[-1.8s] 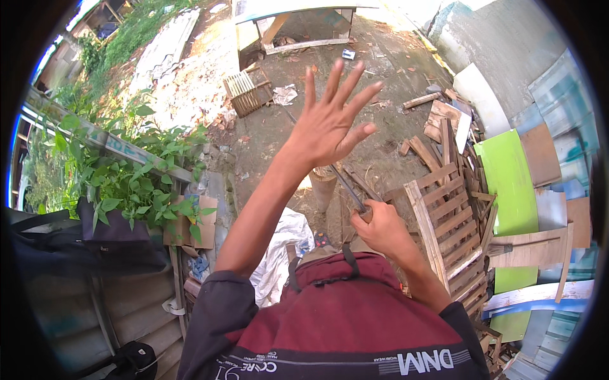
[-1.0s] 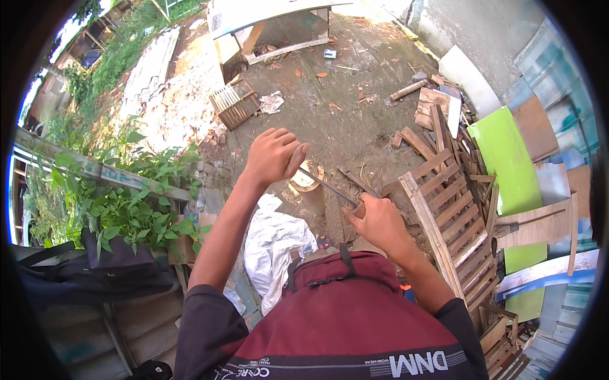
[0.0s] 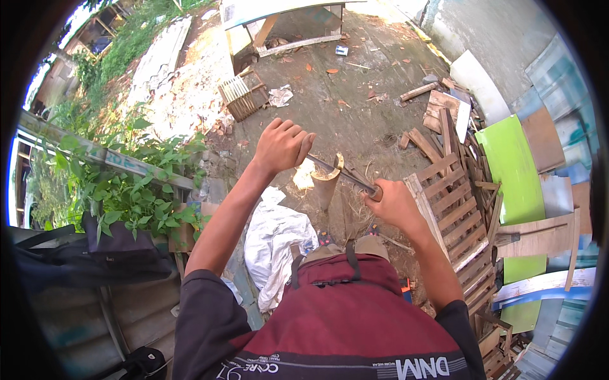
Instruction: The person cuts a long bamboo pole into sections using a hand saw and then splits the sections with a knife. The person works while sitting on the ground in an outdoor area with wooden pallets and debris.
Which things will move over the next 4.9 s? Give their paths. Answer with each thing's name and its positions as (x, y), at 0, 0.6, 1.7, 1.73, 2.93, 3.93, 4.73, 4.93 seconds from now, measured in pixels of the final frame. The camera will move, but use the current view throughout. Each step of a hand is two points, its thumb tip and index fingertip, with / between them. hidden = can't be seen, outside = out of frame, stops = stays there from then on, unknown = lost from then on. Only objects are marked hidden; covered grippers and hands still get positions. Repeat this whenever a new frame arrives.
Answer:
machete with wooden handle: (336, 171) (332, 130) (327, 101) (328, 100) (326, 131) (330, 138) (326, 153) (328, 135)
bamboo pole section: (325, 187) (333, 141) (332, 114) (332, 113) (334, 135) (341, 149) (337, 154) (337, 138)
left hand: (307, 134)/(298, 140) (329, 168)/(324, 166) (331, 142)/(322, 151) (332, 142)/(321, 152) (315, 163)/(302, 166) (302, 161)/(292, 159) (304, 171)/(299, 172) (302, 151)/(295, 152)
right hand: (363, 198)/(378, 197) (338, 179)/(334, 173) (383, 159)/(385, 154) (383, 138)/(384, 133) (327, 90)/(334, 93) (350, 113)/(361, 118) (350, 123)/(359, 131) (349, 103)/(359, 112)

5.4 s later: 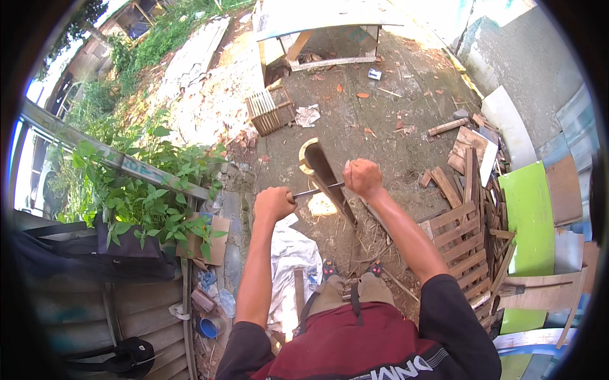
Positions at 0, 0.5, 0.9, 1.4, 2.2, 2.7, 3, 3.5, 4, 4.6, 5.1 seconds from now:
machete with wooden handle: (319, 191) (300, 157) (332, 184) (319, 164) (327, 177) (334, 209) (338, 217) (336, 214) (365, 197) (326, 207) (328, 202)
bamboo pole section: (326, 180) (317, 141) (336, 168) (328, 155) (333, 185) (342, 209) (348, 230) (343, 209) (365, 214) (327, 208) (327, 204)
left hand: (292, 196)/(286, 197) (257, 175)/(247, 175) (309, 185)/(306, 185) (292, 186)/(281, 181) (303, 185)/(295, 184) (309, 214)/(305, 213) (300, 226)/(294, 229) (312, 218)/(307, 219) (338, 211)/(329, 208) (310, 229)/(299, 230) (311, 226)/(303, 228)
right hand: (347, 161)/(353, 170) (347, 115)/(359, 136) (353, 162)/(360, 169) (350, 127)/(362, 143) (348, 163)/(354, 165) (359, 195)/(364, 195) (388, 208)/(394, 194) (363, 201)/(369, 201) (383, 227)/(384, 231) (345, 259)/(362, 251) (344, 258)/(359, 252)

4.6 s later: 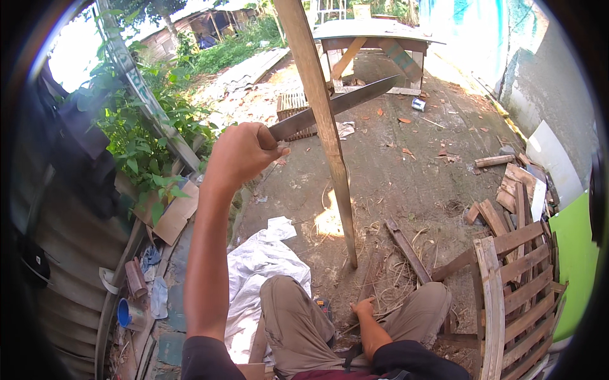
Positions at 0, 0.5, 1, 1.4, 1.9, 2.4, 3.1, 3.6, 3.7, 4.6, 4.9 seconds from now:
machete with wooden handle: (322, 111) (328, 108) (337, 93) (341, 92) (341, 98) (349, 97) (356, 101) (364, 103) (358, 105) (371, 108) (364, 107)
bamboo pole section: (324, 116) (325, 111) (340, 104) (343, 100) (347, 89) (357, 92) (370, 97) (373, 102) (368, 107) (381, 109) (373, 110)
dark wooden beam offcut: (369, 282) (368, 280) (395, 222) (474, 118) (438, 115) (436, 95) (452, 110) (444, 137) (456, 125) (523, 67) (488, 107)
left hand: (283, 152)/(263, 152) (287, 148)/(270, 150) (302, 124)/(289, 122) (299, 126)/(294, 122) (292, 119)/(288, 115) (308, 125)/(309, 122) (321, 114)/(318, 111) (326, 118)/(324, 117) (319, 126)/(316, 124) (326, 116)/(326, 113) (319, 118)/(321, 120)
right hand: (350, 304)/(377, 297) (348, 301)/(372, 299) (395, 233)/(393, 235) (459, 146)/(471, 139) (453, 157)/(474, 126) (444, 138)/(471, 112) (458, 140)/(475, 125) (451, 165)/(469, 145) (454, 145)/(472, 138) (513, 100)/(518, 96) (491, 145)/(498, 132)

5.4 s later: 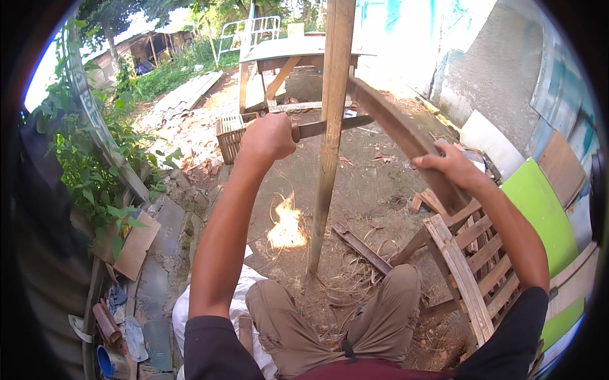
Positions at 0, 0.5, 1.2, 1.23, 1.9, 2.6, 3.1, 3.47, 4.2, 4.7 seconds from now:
machete with wooden handle: (325, 126) (344, 127) (344, 125) (344, 127) (341, 127) (341, 132) (327, 138) (315, 159) (328, 182) (325, 195)
bamboo pole section: (332, 123) (351, 124) (350, 117) (350, 114) (345, 111) (343, 131) (328, 121) (316, 123) (335, 139) (333, 136)
dark wooden beam offcut: (409, 141) (406, 158) (427, 125) (436, 110) (473, 69) (492, 55) (449, 71) (378, 163) (401, 127) (381, 180)
left hand: (285, 142)/(284, 141) (308, 134)/(308, 134) (307, 142)/(309, 142) (307, 141)/(309, 142) (301, 147)/(307, 145) (304, 154)/(309, 153) (290, 161)/(295, 159) (282, 176)/(286, 176) (299, 200)/(303, 198) (298, 215)/(302, 212)
right hand: (418, 163)/(425, 154) (412, 187)/(423, 167) (433, 150)/(441, 141) (442, 133)/(449, 126) (472, 89)/(467, 93) (473, 68)/(472, 69) (441, 90)/(441, 91) (387, 189)/(393, 181) (398, 173)/(404, 158) (379, 204)/(384, 197)

